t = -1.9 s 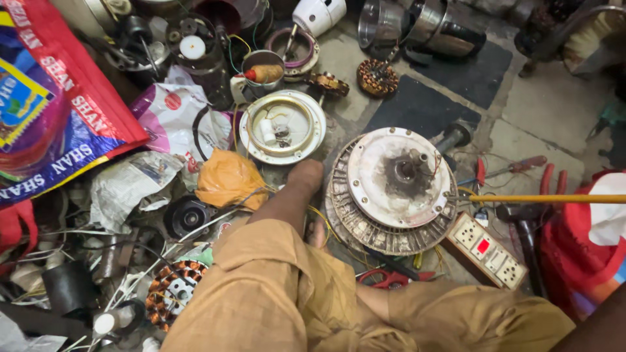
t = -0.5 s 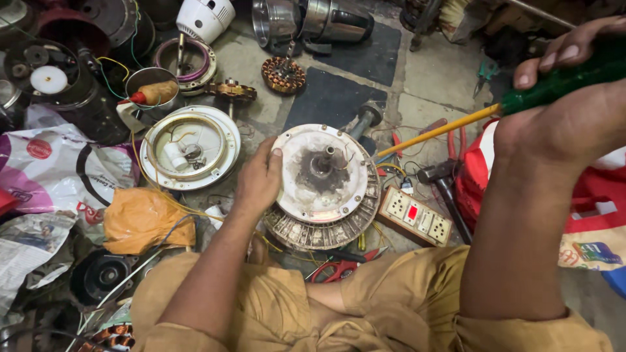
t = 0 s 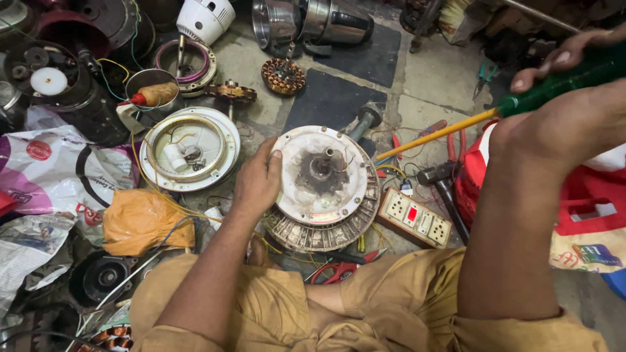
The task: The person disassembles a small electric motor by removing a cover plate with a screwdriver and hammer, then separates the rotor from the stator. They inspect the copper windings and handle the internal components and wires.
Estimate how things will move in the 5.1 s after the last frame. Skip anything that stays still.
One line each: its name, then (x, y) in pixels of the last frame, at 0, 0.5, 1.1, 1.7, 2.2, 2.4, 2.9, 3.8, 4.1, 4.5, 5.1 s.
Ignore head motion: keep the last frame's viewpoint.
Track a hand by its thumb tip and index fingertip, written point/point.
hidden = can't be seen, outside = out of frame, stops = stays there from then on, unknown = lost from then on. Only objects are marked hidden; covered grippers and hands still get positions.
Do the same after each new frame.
long yellow screwdriver with green handle: hidden hidden (467, 96) (451, 103) (455, 127) (450, 137) (438, 158) (445, 125) (431, 108) (492, 163) (468, 149)
white motor housing with copper-wound stator: (321, 173) (317, 173) (305, 174) (301, 173) (289, 156) (293, 157) (292, 163) (283, 155) (286, 157) (313, 175) (315, 180)
left hand: (277, 154)/(274, 137) (283, 152)/(269, 131) (355, 175)/(353, 165) (348, 172)/(350, 171) (337, 180)/(336, 177) (335, 176)/(338, 173) (336, 184)/(338, 181) (245, 132)/(231, 122) (242, 129)/(243, 127) (286, 129)/(290, 125) (293, 130)/(297, 128)

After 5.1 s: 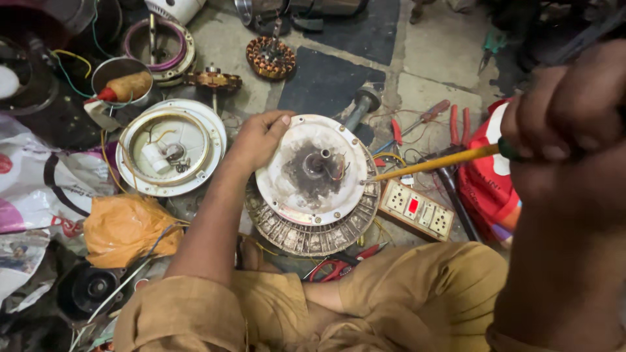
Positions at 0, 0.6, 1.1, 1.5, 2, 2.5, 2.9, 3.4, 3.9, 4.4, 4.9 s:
long yellow screwdriver with green handle: (489, 150) (535, 150) (487, 146) (475, 149) (461, 152) (447, 154) (473, 146) (462, 129) (457, 119) (451, 113) (465, 113)
white motor housing with copper-wound stator: (313, 169) (310, 167) (305, 163) (307, 167) (306, 165) stops
left hand: (288, 119)/(292, 115) (284, 116)/(283, 104) (357, 182)/(355, 173) (355, 193)/(357, 187) (356, 192)/(358, 186) (352, 192)/(354, 186) (348, 186)/(348, 180) (350, 186)/(349, 179) (350, 185)/(351, 176) (352, 177)/(365, 140) (353, 172)/(364, 134)
right hand: outside/(598, 149) outside/(594, 60) (623, 36)/(558, 70) (562, 79)/(521, 99) (542, 84)/(511, 95) (515, 80)/(494, 83) (541, 46)/(524, 40) (526, 58)/(526, 38) (512, 51)/(528, 18) (402, 107)/(430, 84) (414, 133)/(426, 115)

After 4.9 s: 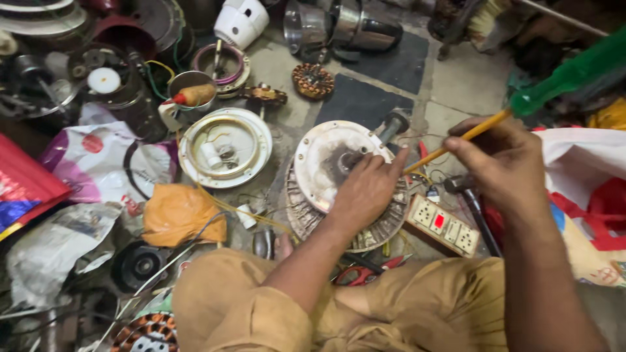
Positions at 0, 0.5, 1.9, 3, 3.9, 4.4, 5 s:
long yellow screwdriver with green handle: (504, 114) (497, 107) (464, 234) (352, 270) stops
white motor housing with copper-wound stator: (342, 167) (349, 162) (341, 169) (334, 167) (348, 171) (358, 180) (348, 186)
left hand: (389, 180)/(401, 145) (396, 176)/(410, 146) (349, 142)/(343, 124) (325, 173)/(295, 125) (333, 143)/(325, 145) (347, 152)/(331, 148) (367, 177)/(331, 133)
right hand: (451, 142)/(461, 127) (463, 135)/(469, 120) (472, 233)/(460, 220) (401, 214)/(403, 209) (377, 224)/(412, 171) (406, 228)/(424, 185) (435, 168)/(436, 160)

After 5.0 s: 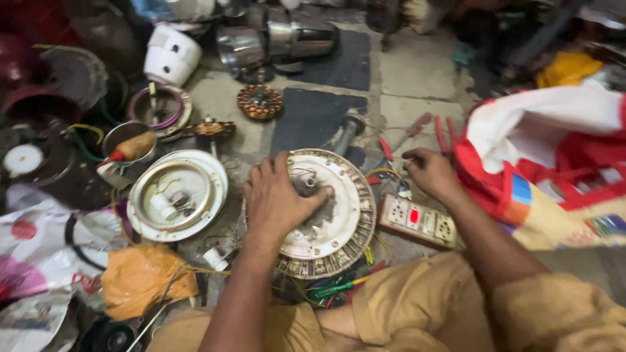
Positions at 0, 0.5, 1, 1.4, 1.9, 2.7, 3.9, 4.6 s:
white motor housing with copper-wound stator: (313, 205) (313, 209) (311, 206) (311, 197) (310, 195) (318, 190) (312, 193) (317, 190)
flanged metal pipe hammer: (347, 135) (344, 135) (394, 118) (416, 181) (417, 184) (390, 189) (401, 185) (517, 231)
left hand: (330, 192)/(283, 155) (335, 202)/(294, 156) (336, 200)/(297, 153) (333, 194)/(294, 154) (334, 192)/(292, 146) (338, 190)/(300, 140) (335, 186)/(296, 140) (336, 179)/(293, 149)
right hand: (401, 162)/(401, 153) (343, 151)/(331, 143) (414, 133)/(415, 119) (420, 213)/(427, 189) (418, 210)/(426, 191) (421, 213)/(429, 188) (433, 223)/(440, 187) (466, 234)/(476, 218)

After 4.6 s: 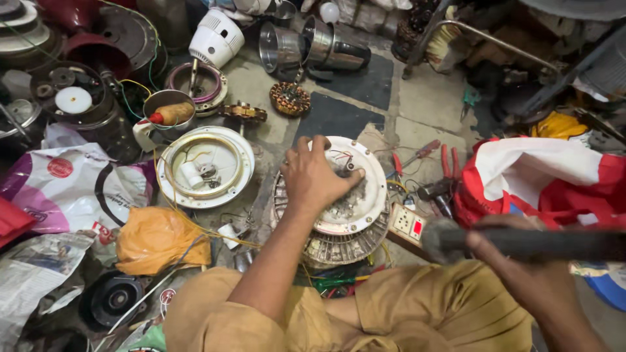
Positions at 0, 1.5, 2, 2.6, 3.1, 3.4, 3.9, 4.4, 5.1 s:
white motor housing with copper-wound stator: (340, 185) (333, 192) (338, 194) (336, 183) (333, 186) (339, 184) (310, 167) (333, 177) (343, 206)
flanged metal pipe hammer: (518, 243) (378, 327) (496, 237) (410, 209) (447, 204) (454, 211) (470, 224) (441, 227) (429, 161)
left hand: (360, 177)/(324, 144) (353, 182)/(316, 144) (357, 200)/(333, 147) (355, 186)/(334, 132) (357, 192)/(334, 140) (360, 182)/(331, 139) (295, 152)/(321, 144) (327, 155)/(304, 132) (355, 183)/(324, 154)
right hand: (470, 244)/(479, 232) outside/(390, 328) (429, 253)/(441, 254) (430, 237)/(440, 221) (427, 225)/(438, 207) (431, 234)/(442, 221) (443, 251)/(454, 251) (431, 256)/(445, 247) (441, 204)/(443, 178)

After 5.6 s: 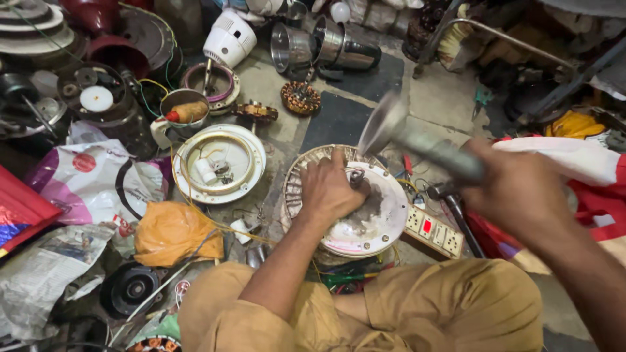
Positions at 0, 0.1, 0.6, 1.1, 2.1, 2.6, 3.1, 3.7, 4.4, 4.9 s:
white motor housing with copper-wound stator: (358, 207) (359, 208) (355, 202) (352, 197) (243, 151) (235, 146) (240, 147) (234, 146) (274, 146) (297, 153)
flanged metal pipe hammer: (428, 147) (490, 118) (421, 161) (506, 116) (417, 189) (397, 170) (392, 160) (392, 160) hidden hidden
left hand: (369, 187)/(339, 154) (370, 188)/(341, 155) (369, 183)/(339, 147) (367, 178)/(338, 148) (234, 131)/(259, 116) (240, 127)/(264, 115) (248, 123)/(273, 113) (243, 121)/(268, 111) (255, 127)/(278, 119) (276, 132)/(297, 127)
right hand: (458, 187)/(462, 164) (463, 168)/(476, 147) (470, 199)/(468, 162) (470, 158)/(488, 148) (406, 198)/(408, 183) (385, 180)/(393, 167) (349, 208)/(349, 188) (359, 220)/(346, 208) (339, 173)/(339, 144) (322, 153)/(324, 148)

